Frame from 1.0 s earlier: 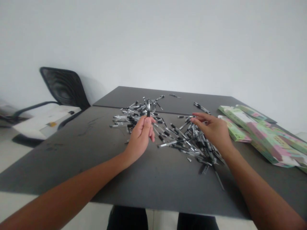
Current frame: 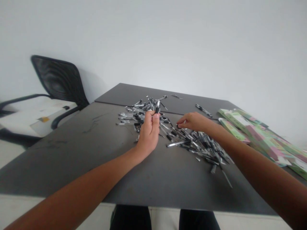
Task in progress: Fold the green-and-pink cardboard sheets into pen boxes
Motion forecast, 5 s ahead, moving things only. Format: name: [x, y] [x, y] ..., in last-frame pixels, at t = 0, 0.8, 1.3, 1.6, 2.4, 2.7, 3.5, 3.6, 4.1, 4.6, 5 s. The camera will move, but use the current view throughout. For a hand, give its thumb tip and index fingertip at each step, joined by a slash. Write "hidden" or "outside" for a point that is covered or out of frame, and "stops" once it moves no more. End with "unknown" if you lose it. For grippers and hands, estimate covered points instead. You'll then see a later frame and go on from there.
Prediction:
clear pen with black grip: [157, 112] [157, 112] [156, 111] [153, 110] [148, 107] [149, 108] [152, 110] [154, 111] [154, 112] [157, 113] [170, 122]
clear pen cap with black clip: hidden hidden hidden hidden hidden hidden hidden hidden hidden [190, 119] [191, 112]
left hand: [157, 115]/[158, 118] [157, 115]/[158, 117] [156, 114]/[158, 117] [153, 113]/[156, 115] [148, 110]/[151, 112] [149, 111]/[151, 114] [155, 111]/[155, 116] [157, 112]/[156, 116] [156, 113]/[157, 118] [159, 115]/[159, 119] [170, 125]/[170, 125]
right hand: [179, 126]/[176, 125] [169, 119]/[166, 120] [169, 116]/[164, 116] [165, 118]/[162, 118] [164, 113]/[160, 113] [165, 113]/[162, 113] [204, 119]/[202, 116] [204, 120]/[201, 117] [192, 119]/[189, 119] [192, 120]/[189, 121] [195, 112]/[190, 111]

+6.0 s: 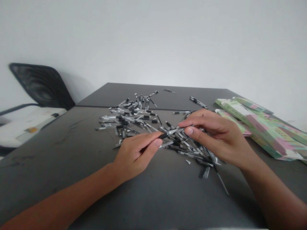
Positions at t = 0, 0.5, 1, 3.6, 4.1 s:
clear pen with black grip: [162, 137] [165, 142] [163, 141] [202, 103] hidden
clear pen cap with black clip: [178, 129] [173, 138] [171, 139] hidden hidden
left hand: [159, 140]/[164, 135] [162, 145]/[165, 138] [162, 144]/[166, 138] [159, 150]/[169, 145] [122, 107]/[127, 111]
right hand: [186, 130]/[177, 127] [180, 138]/[172, 134] [177, 138]/[168, 137] [205, 93]/[207, 92] [191, 94]/[194, 79]

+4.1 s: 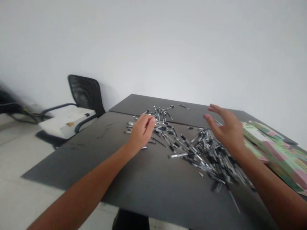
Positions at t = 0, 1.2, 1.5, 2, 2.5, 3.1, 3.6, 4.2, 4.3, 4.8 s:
clear pen barrel with black grip: hidden hidden hidden hidden [159, 133] [168, 135] [158, 109] [150, 104] [149, 104] [151, 110]
left hand: [152, 119]/[154, 122] [143, 120]/[145, 121] [150, 125]/[150, 126] [152, 127]/[152, 127] [164, 133]/[168, 127] [169, 138]/[170, 135] [153, 117]/[152, 116] [146, 114]/[146, 113] [146, 114]/[147, 114] [152, 121]/[151, 118]
right hand: [207, 116]/[210, 104] [158, 140]/[157, 139] [164, 134]/[161, 132] [163, 140]/[167, 142] [169, 135]/[172, 140] [172, 140]/[170, 138] [170, 129]/[168, 126] [155, 132]/[155, 130] [155, 132]/[155, 131] [172, 126]/[171, 126]

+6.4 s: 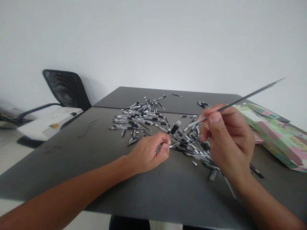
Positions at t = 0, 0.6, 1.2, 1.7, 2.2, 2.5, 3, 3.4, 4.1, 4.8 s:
clear pen barrel with black grip: [171, 134] [173, 142] [175, 142] [175, 138] [170, 135] [167, 133] [157, 122] [155, 120] [151, 117] [131, 104]
thin black ink refill: [230, 105] [239, 104] [236, 103] [203, 111] [179, 116] [170, 120] hidden hidden hidden hidden
left hand: [165, 146]/[167, 148] [166, 149]/[170, 152] [167, 149]/[171, 152] [168, 150]/[171, 149] [170, 143]/[172, 144] [169, 140]/[170, 141] [160, 128]/[161, 131] [157, 125]/[158, 131] [153, 120]/[154, 127] [133, 107]/[135, 115]
right hand: [210, 113]/[205, 115] [207, 120]/[201, 123] [205, 122]/[199, 126] [189, 126]/[183, 127] [181, 130]/[175, 118] [191, 118]/[187, 108] [202, 112]/[200, 114] [205, 112]/[205, 114] [206, 113]/[206, 116] [170, 120]/[168, 120]

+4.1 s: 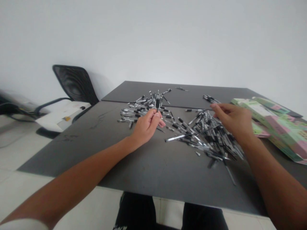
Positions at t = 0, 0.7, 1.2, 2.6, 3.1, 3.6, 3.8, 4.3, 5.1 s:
clear pen barrel with black grip: [157, 109] [139, 97] [144, 99] [179, 131] [181, 136] stops
silver cone pen tip: hidden hidden [167, 113] [196, 111] [196, 115] [195, 118] [193, 120] [191, 123] [186, 118]
left hand: [159, 113]/[161, 119] [141, 100]/[143, 108] [145, 104]/[146, 109] [174, 137]/[172, 143] [177, 142]/[175, 148] [178, 142]/[175, 149] [178, 143]/[175, 149] [178, 143]/[176, 149] [181, 143]/[180, 150]
right hand: [212, 107]/[212, 109] [175, 114]/[173, 113] [169, 113]/[167, 114] [199, 108]/[196, 107] [198, 110]/[194, 109] [199, 114]/[194, 109] [196, 117]/[192, 112] [193, 120]/[193, 108] [199, 116]/[184, 109]

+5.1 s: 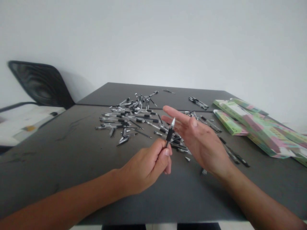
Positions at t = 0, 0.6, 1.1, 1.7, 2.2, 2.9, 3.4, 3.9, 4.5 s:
clear pen barrel with black grip: [167, 142] [168, 145] [173, 145] [171, 145] [171, 143] [177, 151] [158, 137] [146, 124] [152, 128]
silver cone pen tip: [173, 122] [172, 126] [186, 127] [177, 125] [177, 123] [186, 134] [161, 116] [150, 112] [156, 117]
left hand: [170, 151]/[169, 160] [171, 152]/[172, 162] [173, 153]/[174, 164] [174, 152]/[174, 166] [173, 151]/[173, 161] [177, 160]/[176, 168] [161, 141]/[163, 148] [150, 120]/[147, 136] [156, 126]/[151, 141]
right hand: [187, 121]/[170, 112] [173, 128]/[165, 126] [173, 129]/[172, 129] [176, 126]/[167, 126] [177, 125]/[167, 126] [199, 100]/[193, 101] [195, 105]/[195, 109] [200, 149]/[199, 146] [207, 158]/[204, 156]

